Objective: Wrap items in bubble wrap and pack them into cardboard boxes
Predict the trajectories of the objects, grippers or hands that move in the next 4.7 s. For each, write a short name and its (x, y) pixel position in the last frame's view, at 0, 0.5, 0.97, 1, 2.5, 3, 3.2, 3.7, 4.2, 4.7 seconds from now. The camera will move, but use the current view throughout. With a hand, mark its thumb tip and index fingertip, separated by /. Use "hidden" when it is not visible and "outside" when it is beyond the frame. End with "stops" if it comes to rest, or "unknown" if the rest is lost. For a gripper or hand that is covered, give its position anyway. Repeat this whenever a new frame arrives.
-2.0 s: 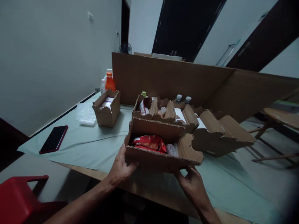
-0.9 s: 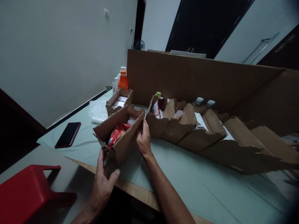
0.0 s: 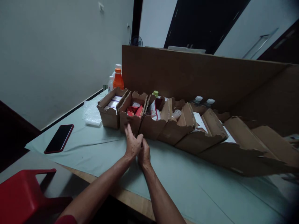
cardboard box with white and purple cartons: (113, 108) (113, 108) (105, 105) (105, 105) (172, 152) stops
long bubble wrap strip: (93, 120) (93, 120) (93, 120) (93, 120) (93, 120) (99, 120) (98, 117) (99, 169) outside (156, 196)
left hand: (140, 134)/(130, 123) (106, 144)/(106, 135) (99, 143)/(98, 135) (98, 142)/(96, 134) (143, 154)/(141, 140) (101, 125)/(97, 118) (97, 120)/(98, 118) (99, 159)/(106, 154) (129, 223)/outside (121, 173)/(123, 166)

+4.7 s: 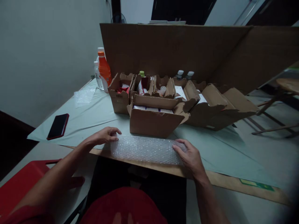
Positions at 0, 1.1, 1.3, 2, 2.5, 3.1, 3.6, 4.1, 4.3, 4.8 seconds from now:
long bubble wrap strip: (147, 150) (149, 153) (147, 154) (149, 150) (137, 148) (138, 148) (138, 148) (142, 151) (157, 116) (156, 106)
left hand: (119, 139)/(120, 136) (122, 144)/(123, 134) (119, 143)/(119, 139) (134, 147)/(135, 141) (126, 144)/(128, 135) (132, 146)/(133, 144) (125, 141)/(124, 136) (129, 146)/(127, 144) (137, 113)/(136, 112) (142, 106)/(141, 106)
right hand: (173, 145)/(175, 142) (179, 151)/(182, 145) (175, 149)/(176, 150) (163, 148)/(167, 137) (147, 148)/(144, 144) (144, 151)/(141, 145) (151, 147)/(154, 147) (158, 148)/(159, 146) (177, 113)/(179, 110) (170, 108)/(168, 110)

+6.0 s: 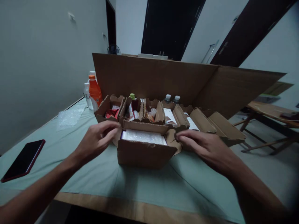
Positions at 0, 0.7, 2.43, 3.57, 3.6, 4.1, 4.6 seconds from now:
cardboard box with white and purple cartons: (145, 146) (149, 172) hidden (91, 114) (91, 114) (88, 114) (83, 113)
left hand: (119, 130)/(120, 128) (121, 182)/(118, 164) unknown
right hand: (180, 137)/(175, 138) (169, 182)/(169, 172) (103, 154)/(98, 153) (104, 119)/(104, 112) (105, 119)/(105, 114) (101, 120)/(103, 122) (102, 120)/(96, 120)

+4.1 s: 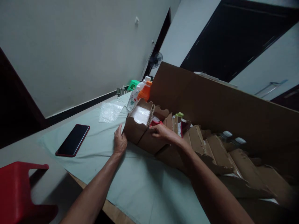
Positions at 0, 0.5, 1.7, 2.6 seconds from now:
right hand: (152, 136)/(153, 137) (150, 135)/(142, 130) (180, 152)/(170, 150) (212, 168)/(205, 160)

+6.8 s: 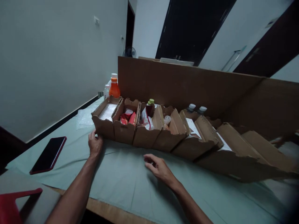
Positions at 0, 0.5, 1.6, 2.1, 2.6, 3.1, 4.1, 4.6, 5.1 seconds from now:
left hand: (100, 135)/(98, 130) (102, 134)/(98, 128) (104, 134)/(97, 128) (103, 137)/(93, 131) (111, 151)/(103, 139) (108, 178)/(105, 165) (108, 181)/(105, 169) (106, 183)/(104, 170) (112, 185)/(111, 173)
right hand: (146, 164)/(142, 159) (134, 151)/(131, 147) (123, 147)/(121, 144) (200, 193)/(197, 183) (204, 200)/(204, 189) (205, 207)/(205, 194) (213, 216)/(211, 201) (214, 219)/(213, 203) outside/(214, 211)

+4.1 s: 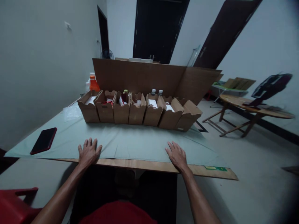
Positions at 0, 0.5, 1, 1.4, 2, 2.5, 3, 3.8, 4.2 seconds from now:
small folded bubble wrap piece: hidden hidden hidden hidden hidden hidden (181, 110) (138, 139) (132, 144)
left hand: (100, 145)/(97, 140) (99, 147)/(96, 141) (103, 148)/(102, 144) (144, 138)/(146, 134) (148, 140)/(150, 137) (148, 140)/(150, 137) (151, 136)/(151, 131) (139, 137)/(138, 140) (130, 141)/(131, 143)
right hand: (168, 148)/(168, 143) (168, 149)/(169, 144) (169, 153)/(169, 146) (195, 131)/(190, 129) (187, 115)/(187, 115) (185, 114)/(186, 113) (192, 110)/(190, 107) (151, 138)/(150, 132) (139, 141)/(139, 134)

